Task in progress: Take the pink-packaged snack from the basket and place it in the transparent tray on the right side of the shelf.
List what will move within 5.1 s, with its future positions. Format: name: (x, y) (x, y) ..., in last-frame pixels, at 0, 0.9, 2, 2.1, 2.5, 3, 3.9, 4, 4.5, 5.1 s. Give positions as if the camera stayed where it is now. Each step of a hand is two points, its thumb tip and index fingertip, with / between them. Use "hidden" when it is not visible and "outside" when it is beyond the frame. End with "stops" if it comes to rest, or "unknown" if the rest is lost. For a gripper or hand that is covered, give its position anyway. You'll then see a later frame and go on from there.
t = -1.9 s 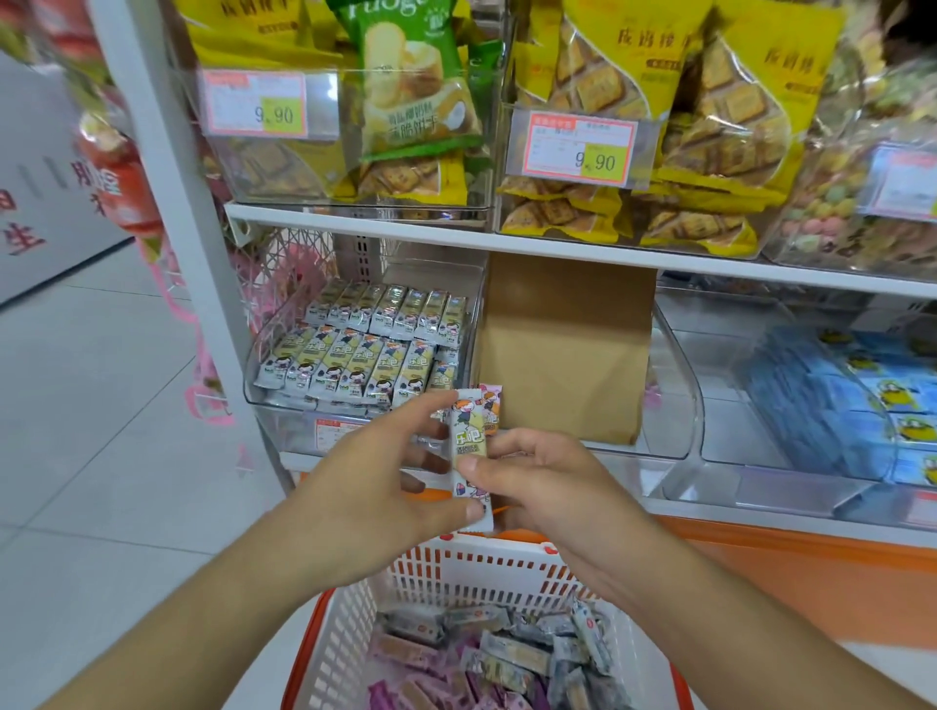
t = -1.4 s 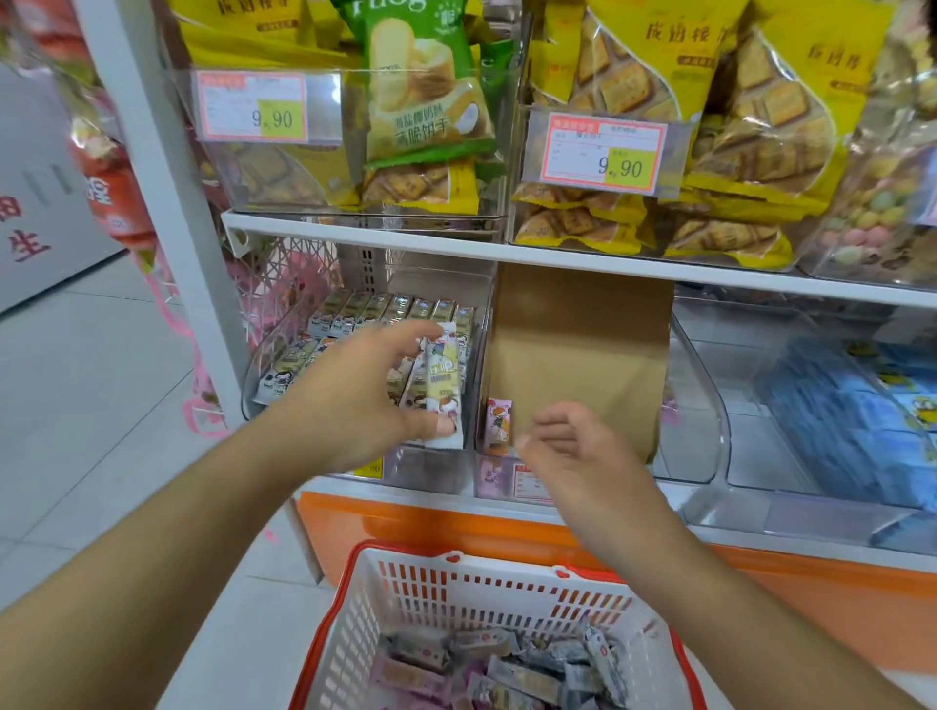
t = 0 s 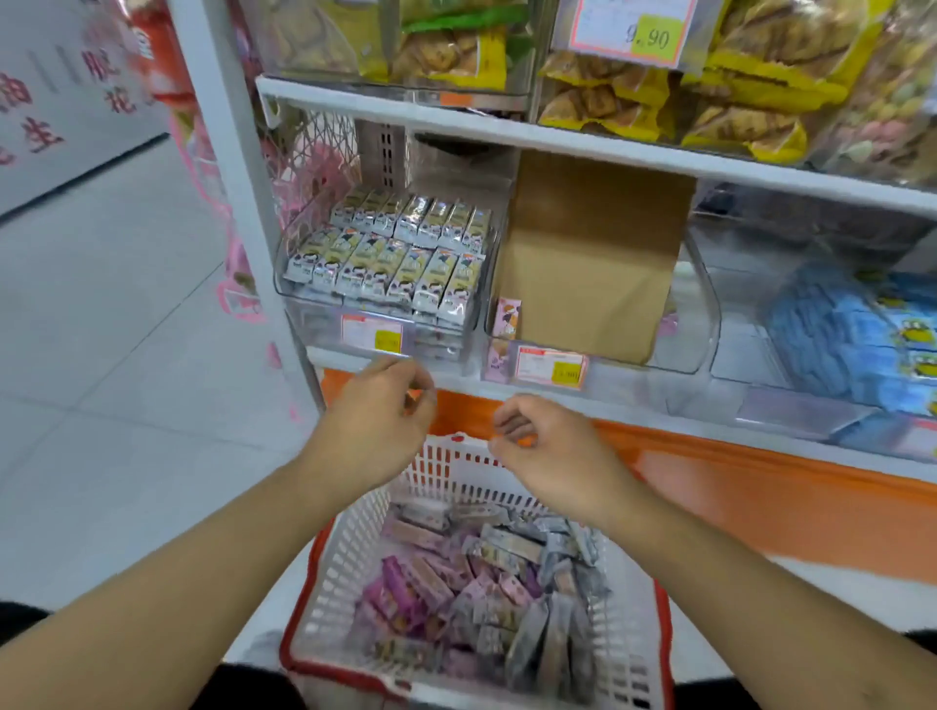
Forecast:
silver and yellow snack bar: hidden (479, 541) (441, 389) (435, 360) (356, 202) (352, 186) stops
silver and yellow snack bar: hidden hidden hidden hidden hidden hidden hidden hidden (414, 530) (444, 448)
left hand: (428, 393)/(434, 387) (388, 504)/(332, 469) (445, 359)/(454, 390) (417, 318)/(434, 344) (326, 296)/(278, 225) (330, 297)/(289, 227) (374, 484)/(333, 458) (370, 487)/(333, 469) (364, 480)/(349, 473) (441, 420)/(425, 447)
right hand: (494, 437)/(493, 425) (461, 555)/(478, 552) (430, 425)/(436, 321) (423, 390)/(437, 296) (335, 207)/(375, 162) (326, 193)/(352, 147) (448, 539)/(454, 507) (444, 541)/(452, 508) (406, 535)/(425, 532) (455, 463)/(428, 383)

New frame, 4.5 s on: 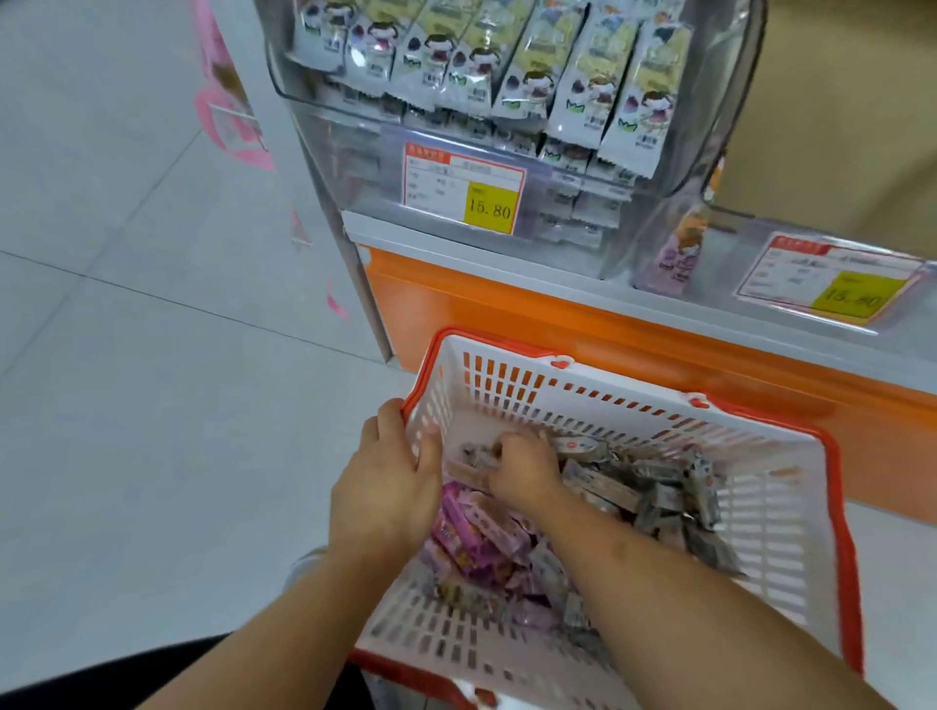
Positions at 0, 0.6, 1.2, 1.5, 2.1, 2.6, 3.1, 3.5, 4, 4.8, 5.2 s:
silver and yellow snack bar: (480, 457) (589, 428) (697, 281) outside outside outside stops
silver and yellow snack bar: hidden hidden hidden hidden hidden hidden hidden (575, 484) (577, 499) (868, 266) (737, 263)
left hand: (430, 421)/(407, 403) (605, 389)/(564, 435) (712, 219)/(695, 269) outside (362, 104)/outside (493, 171)/(465, 76) (450, 438)/(391, 370) (456, 433)/(401, 382) (454, 424)/(399, 360) (917, 197)/(747, 236) (834, 182)/(850, 238)
right hand: (472, 467)/(495, 463) (614, 462)/(577, 307) (659, 389)/(775, 55) outside outside outside (614, 488)/(616, 462) (560, 494)/(590, 455) (581, 490)/(574, 456) (854, 395)/outside (738, 415)/outside

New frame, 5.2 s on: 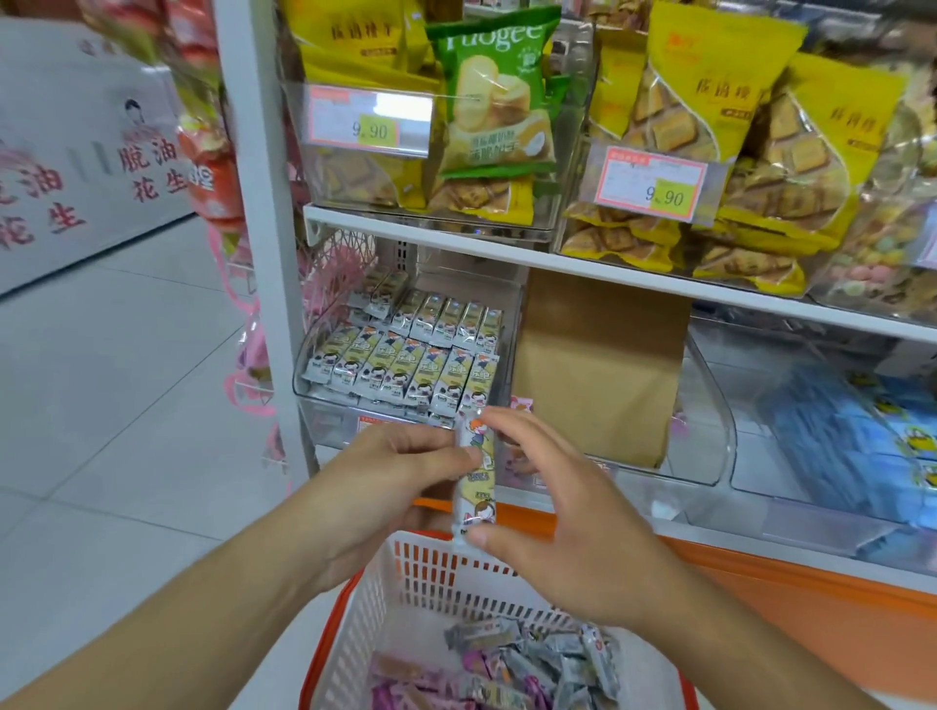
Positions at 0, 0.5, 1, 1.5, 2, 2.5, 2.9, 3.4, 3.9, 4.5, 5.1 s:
silver and yellow snack bar: (473, 477) (421, 327) (405, 296) stops
silver and yellow snack bar: (483, 634) (483, 634) (483, 634) (483, 634) (483, 634) (468, 633) (460, 659) (461, 605) (470, 530) (447, 379) (428, 300)
left hand: (483, 455)/(497, 469) (373, 420)/(350, 367) (373, 444)/(341, 376) (408, 438)/(399, 405) (413, 610)/(372, 546) (412, 614)/(346, 556) (415, 615)/(348, 555) (431, 565)/(409, 567) (490, 516)/(480, 519) (396, 397)/(391, 373) (381, 450)/(353, 379)
right hand: (467, 528)/(477, 408) (398, 341)/(435, 291) (386, 299)/(413, 256) (404, 339)/(410, 301) (493, 629)/(490, 594) (464, 653)/(476, 623) (480, 681)/(475, 663) (485, 620)/(458, 564) (496, 502)/(471, 417) (435, 401)/(459, 329) (417, 305)/(436, 297)

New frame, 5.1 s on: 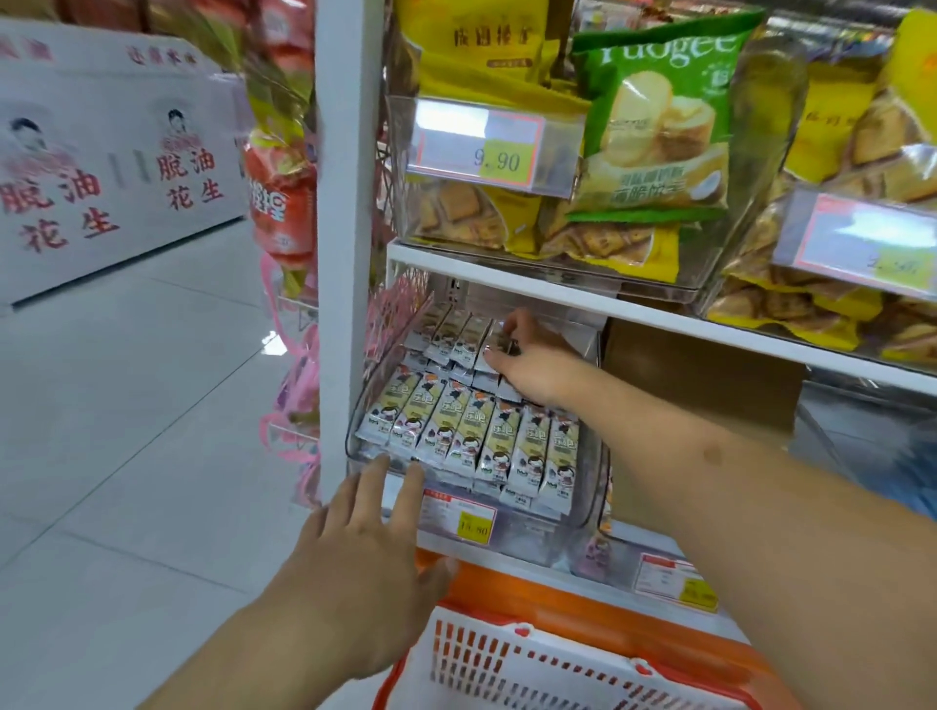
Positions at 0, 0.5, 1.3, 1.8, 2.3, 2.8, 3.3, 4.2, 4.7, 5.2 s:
silver and yellow snack bar: hidden hidden outside outside (582, 709) (585, 624) (545, 401) (521, 354) (514, 343) (514, 343)
left hand: (457, 545)/(420, 446) (541, 589)/(524, 509) outside/(382, 674) outside/(385, 677) outside (639, 641)/(630, 677) (455, 539)/(446, 456) (478, 540)/(456, 457) outside/(486, 647) outside/(393, 661)
right hand: (485, 351)/(505, 342) (525, 422)/(525, 386) outside outside outside/(604, 655) outside/(628, 575) (546, 437)/(564, 365) (515, 357)/(535, 324) (626, 708)/(617, 690) outside

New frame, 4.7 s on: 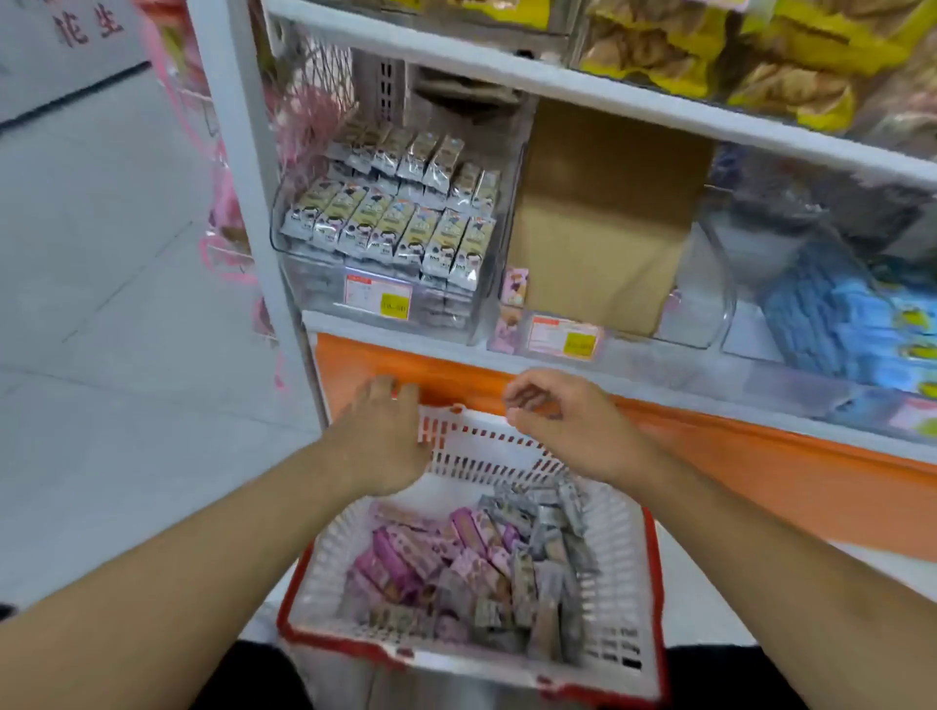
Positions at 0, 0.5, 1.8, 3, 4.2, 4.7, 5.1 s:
silver and yellow snack bar: hidden (539, 556) (511, 334) (473, 204) (469, 166) stops
left hand: (428, 445)/(413, 399) (415, 496)/(348, 428) (479, 345)/(496, 298) (477, 229)/(480, 139) (481, 184)/(495, 150) (382, 472)/(341, 427) (390, 478)/(322, 439)
right hand: (511, 417)/(506, 408) (535, 593)/(533, 572) (540, 354)/(535, 324) (520, 283)/(533, 245) (539, 320)/(543, 269) (559, 482)/(547, 448) (558, 496)/(563, 467)

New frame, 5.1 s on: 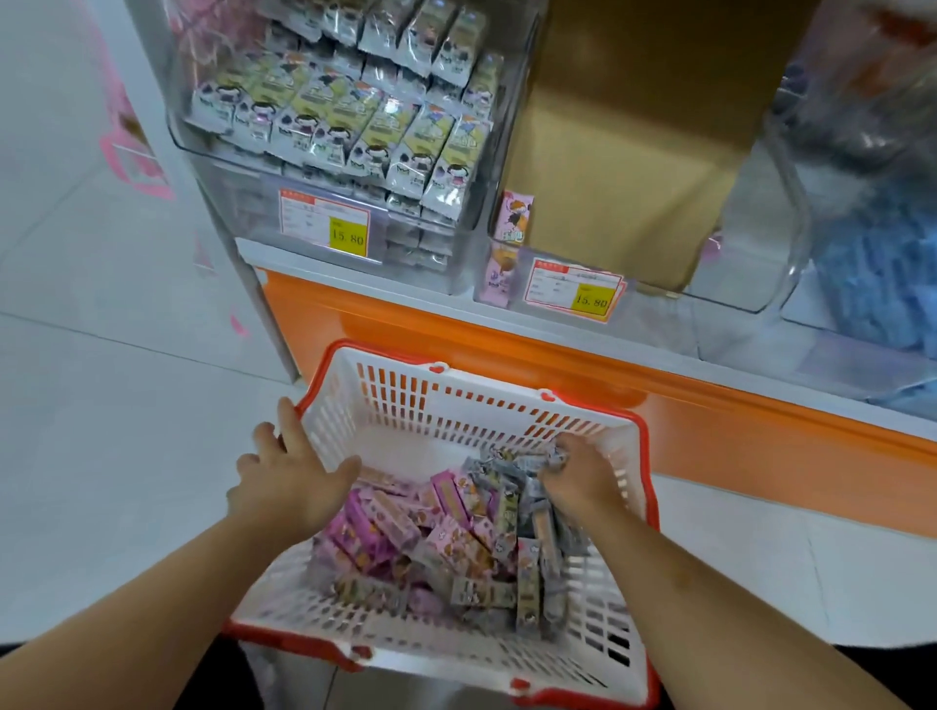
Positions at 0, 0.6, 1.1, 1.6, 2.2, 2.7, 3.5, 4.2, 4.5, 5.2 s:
silver and yellow snack bar: (553, 460) (507, 429) (503, 304) (499, 128) (491, 50) stops
silver and yellow snack bar: hidden hidden hidden hidden hidden hidden (533, 482) (490, 451) (497, 400) (431, 302)
left hand: (355, 449)/(276, 401) (402, 401)/(383, 411) (516, 290)/(496, 308) (437, 120)/(454, 148) (381, 222)/(323, 114) (395, 209)/(340, 99) (363, 463)/(293, 392) (355, 424)/(307, 381) (493, 416)/(506, 420) (456, 242)/(450, 303)
right hand: (550, 469)/(558, 436) (514, 386)/(514, 380) (507, 284)/(529, 171) (467, 176)/(514, 13) (462, 58)/outside (490, 62)/outside (527, 506)/(527, 464) (508, 417)/(497, 405) (575, 383)/(543, 335) (417, 381)/(436, 190)

